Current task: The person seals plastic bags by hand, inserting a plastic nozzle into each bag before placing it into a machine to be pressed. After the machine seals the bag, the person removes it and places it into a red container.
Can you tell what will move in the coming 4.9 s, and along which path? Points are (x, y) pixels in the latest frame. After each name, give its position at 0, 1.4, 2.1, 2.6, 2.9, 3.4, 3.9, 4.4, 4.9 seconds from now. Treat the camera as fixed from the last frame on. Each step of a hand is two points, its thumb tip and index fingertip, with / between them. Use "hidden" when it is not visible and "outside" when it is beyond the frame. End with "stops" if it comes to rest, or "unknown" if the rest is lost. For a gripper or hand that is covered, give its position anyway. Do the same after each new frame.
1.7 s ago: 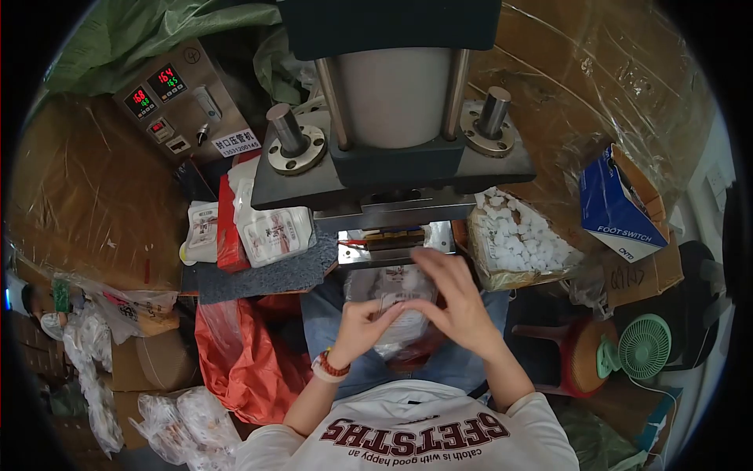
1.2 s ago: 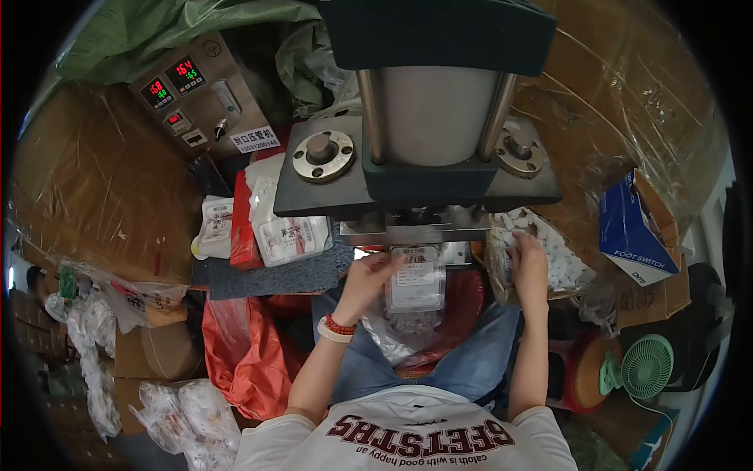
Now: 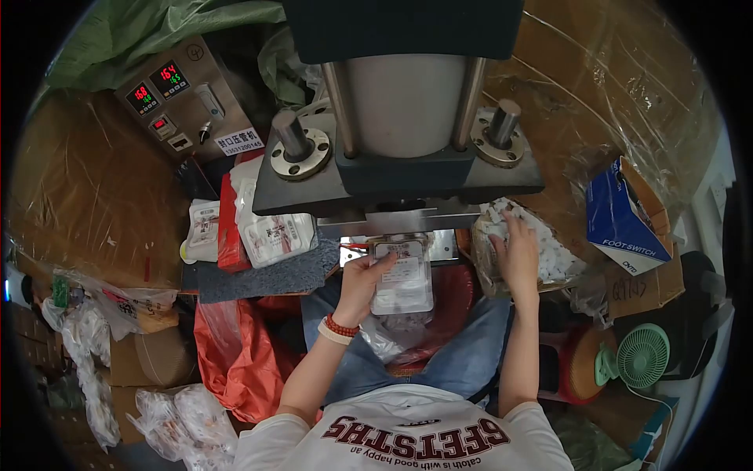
printed plastic pouch: (278, 235) (406, 277) (403, 277) hidden hidden hidden hidden hidden hidden
printed plastic pouch: hidden (279, 237) (316, 287) (374, 307) (403, 305) (399, 272) (399, 272) hidden hidden
printed plastic pouch: hidden hidden (279, 237) (279, 237) (279, 237) (279, 237) (332, 295) (369, 300) (401, 280)
white plastic nozzle: hidden hidden (464, 271) (416, 308) (406, 268) hidden hidden hidden hidden
white plastic nozzle: hidden hidden hidden hidden hidden hidden (398, 304) (398, 291) (399, 239)
left hand: (391, 258)/(398, 261) (393, 258)/(399, 261) (318, 305)/(326, 287) (369, 320)/(385, 305) (395, 306)/(393, 310) (359, 253)/(350, 247) (335, 309)/(341, 292) (365, 314)/(378, 297) (392, 260)/(397, 266)
right hand: (503, 229)/(507, 219) (501, 227)/(512, 209) (469, 274)/(464, 264) (428, 323)/(420, 304) (446, 289)/(455, 251) (495, 237)/(498, 223) (402, 320)/(403, 298) (414, 322)/(403, 303) (506, 236)/(516, 220)

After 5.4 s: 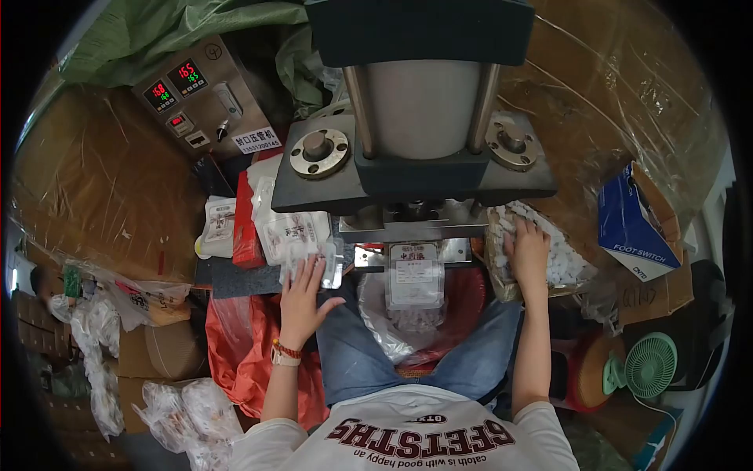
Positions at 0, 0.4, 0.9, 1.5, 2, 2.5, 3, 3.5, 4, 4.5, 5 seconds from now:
printed plastic pouch: (313, 264) (329, 284) (380, 310) (396, 325) (415, 277) (414, 278) hidden hidden hidden hidden hidden
printed plastic pouch: hidden (297, 235) (297, 235) (297, 235) (297, 235) (323, 287) (409, 331) (411, 275) (412, 277) hidden hidden
printed plastic pouch: hidden hidden hidden hidden hidden (296, 234) (296, 234) (296, 234) (337, 293) (400, 313) (414, 297)
white plastic nozzle: hidden hidden hidden hidden hidden (453, 294) (411, 311) hidden hidden hidden hidden
white plastic nozzle: hidden hidden hidden hidden hidden hidden hidden hidden (423, 303) (444, 319) (411, 249)
left hand: (336, 297)/(322, 261) (321, 299)/(323, 283) (362, 323)/(373, 305) (388, 329)/(393, 319) (406, 261)/(412, 264) (320, 309)/(328, 292) (404, 319)/(402, 314) (398, 261)/(394, 262) (335, 306)/(344, 289) (383, 320)/(397, 303) (409, 280)/(414, 285)
right hand: (510, 233)/(515, 221) (501, 232)/(504, 219) (502, 240)/(501, 226) (417, 340)/(408, 315) (500, 255)/(501, 242) (444, 301)/(454, 287) (422, 309)/(430, 271) (502, 242)/(505, 237) (425, 306)/(433, 278) (440, 317)/(478, 274) (498, 254)/(510, 231)

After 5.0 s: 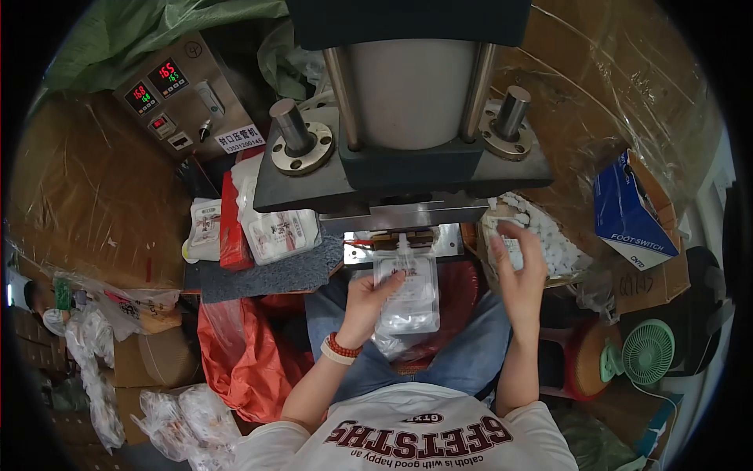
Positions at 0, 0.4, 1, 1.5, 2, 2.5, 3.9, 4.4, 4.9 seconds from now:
printed plastic pouch: (407, 294) (409, 269) (409, 269) hidden hidden hidden hidden hidden hidden
printed plastic pouch: (285, 234) (285, 234) (362, 307) (413, 288) (409, 272) (409, 272) hidden hidden hidden
printed plastic pouch: hidden hidden (285, 234) (285, 234) (287, 234) (355, 304) (409, 275) hidden hidden
printed plastic pouch: hidden hidden hidden hidden hidden (284, 233) (332, 289) (412, 306) (406, 271)
white plastic nozzle: hidden hidden (397, 327) (412, 244) (410, 244) (409, 244) hidden hidden hidden
white plastic nozzle: hidden hidden hidden hidden hidden hidden (423, 292) (413, 268) hidden
left hand: (401, 277)/(406, 281) (364, 250)/(353, 240) (353, 320)/(365, 303) (403, 273)/(408, 278) (314, 256)/(288, 228) (354, 317)/(360, 300) (332, 308)/(340, 285) (407, 300)/(408, 303) (370, 249)/(370, 247)
right hand: (491, 247)/(503, 222) (501, 234)/(506, 225) (401, 319)/(394, 322) (507, 247)/(514, 231) (502, 246)/(508, 235) (426, 316)/(429, 301) (431, 304)/(420, 282) (437, 286)/(444, 256) (496, 237)/(497, 226)

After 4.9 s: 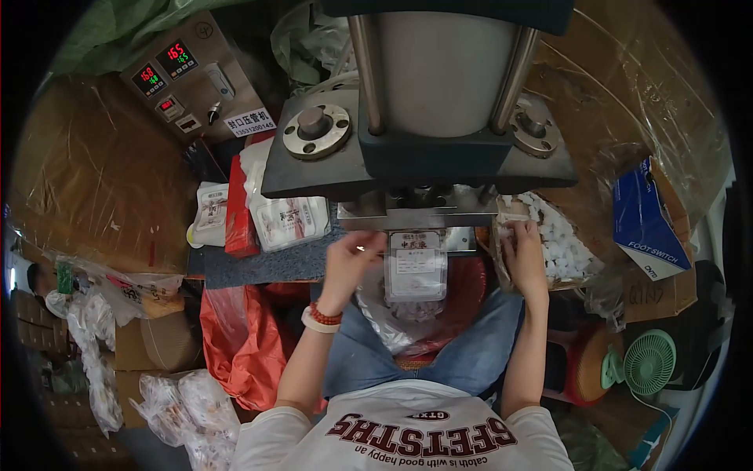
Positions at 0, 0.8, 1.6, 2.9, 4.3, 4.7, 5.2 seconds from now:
printed plastic pouch: (293, 221) (408, 332) (416, 265) hidden hidden hidden hidden
printed plastic pouch: hidden (297, 226) (294, 223) (417, 284) hidden hidden hidden
printed plastic pouch: hidden hidden hidden (292, 221) (425, 302) (414, 268) (427, 272)
printed plastic pouch: hidden hidden hidden hidden (292, 221) (292, 221) (328, 274)
left hand: (381, 240)/(380, 238) (406, 334)/(414, 319) (325, 243)/(299, 214) (416, 278)/(419, 278) (418, 292)/(419, 290) (399, 249)/(402, 254) (328, 292)/(332, 278)
right hand: (509, 235)/(511, 224) (435, 332)/(428, 308) (530, 239)/(527, 227) (485, 259)/(503, 227) (475, 272)/(485, 242) (511, 239)/(515, 225) (475, 299)/(482, 281)

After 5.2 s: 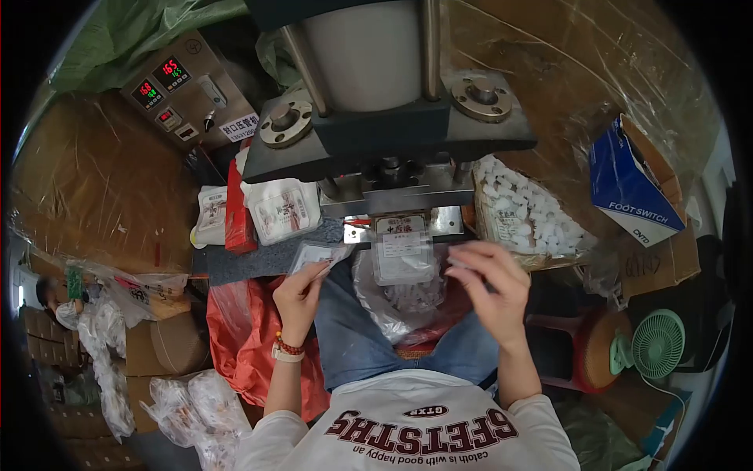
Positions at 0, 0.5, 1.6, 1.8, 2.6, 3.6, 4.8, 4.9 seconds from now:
printed plastic pouch: (316, 259) (413, 286) (406, 243) hidden hidden hidden hidden hidden
printed plastic pouch: (286, 211) (286, 211) (355, 281) (392, 311) (402, 250) hidden hidden hidden
printed plastic pouch: hidden hidden (284, 213) (284, 213) (284, 213) (412, 278) hidden hidden
printed plastic pouch: hidden hidden hidden hidden hidden (286, 212) (385, 305) (404, 306)
white plastic nozzle: (454, 261) (415, 246) hidden hidden hidden hidden hidden hidden
white plastic nozzle: hidden hidden (406, 293) (410, 309) hidden hidden hidden hidden
white plastic nozzle: hidden hidden hidden hidden hidden hidden (408, 298) (425, 293)
left hand: (320, 280)/(323, 265) (397, 292)/(396, 286) (348, 294)/(356, 277) (384, 319)/(397, 303) (342, 222)/(325, 210) (405, 264)/(412, 268) (374, 308)/(390, 288) (398, 308)/(408, 291)
right hand: (453, 274)/(457, 254) (425, 282)/(434, 237) (415, 298)/(414, 283) (420, 327)/(417, 311) (505, 201)/(510, 190) (476, 249)/(487, 216) (413, 307)/(406, 282) (426, 305)/(424, 271)

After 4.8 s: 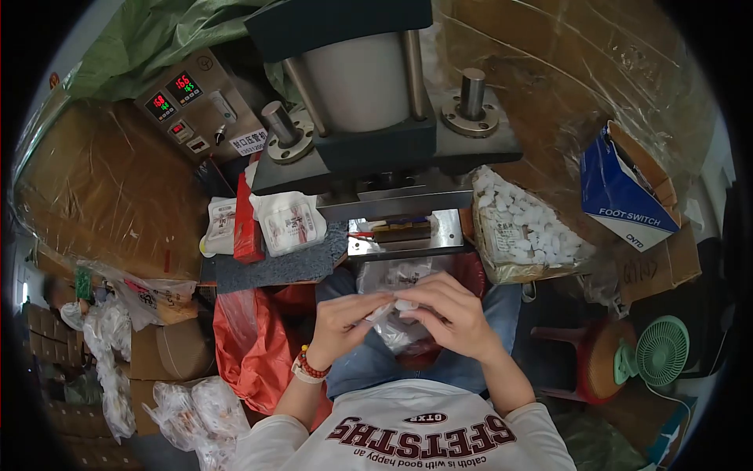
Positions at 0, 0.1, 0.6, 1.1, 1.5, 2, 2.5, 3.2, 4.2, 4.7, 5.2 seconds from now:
printed plastic pouch: (384, 312) (403, 314) (405, 265) (405, 260) hidden hidden hidden hidden hidden hidden hidden
printed plastic pouch: (291, 224) (291, 224) (291, 224) (301, 265) (358, 296) (406, 270) (408, 260) hidden hidden hidden hidden
printed plastic pouch: hidden hidden hidden (292, 223) (292, 223) (292, 223) (293, 227) (397, 319) (406, 261) hidden hidden
printed plastic pouch: hidden hidden hidden hidden hidden hidden hidden (294, 228) (311, 256) (380, 315) (401, 261)
white plastic nozzle: (405, 305) (420, 300) hidden hidden hidden hidden hidden hidden hidden hidden hidden
white plastic nozzle: hidden hidden hidden hidden (387, 290) (402, 228) hidden hidden hidden hidden hidden
white plastic nozzle: hidden hidden hidden hidden hidden hidden hidden hidden (493, 229) (401, 306) hidden
left hand: (374, 315)/(389, 296) (397, 316)/(406, 299) (397, 243)/(403, 245) (320, 287)/(318, 264) (360, 310)/(375, 294) (397, 247)/(404, 254) (327, 247)/(303, 222) (399, 321)/(405, 309) (332, 280)/(322, 247) (380, 316)/(394, 301) (397, 241)/(404, 245)
right hand: (410, 314)/(403, 289) (422, 312)/(419, 279) (500, 221)/(508, 208) (501, 224)/(505, 210) (404, 314)/(393, 298) (500, 214)/(502, 199) (503, 216)/(507, 207) (424, 319)/(417, 294) (492, 232)/(495, 225) (409, 315)/(408, 295) (509, 214)/(516, 195)

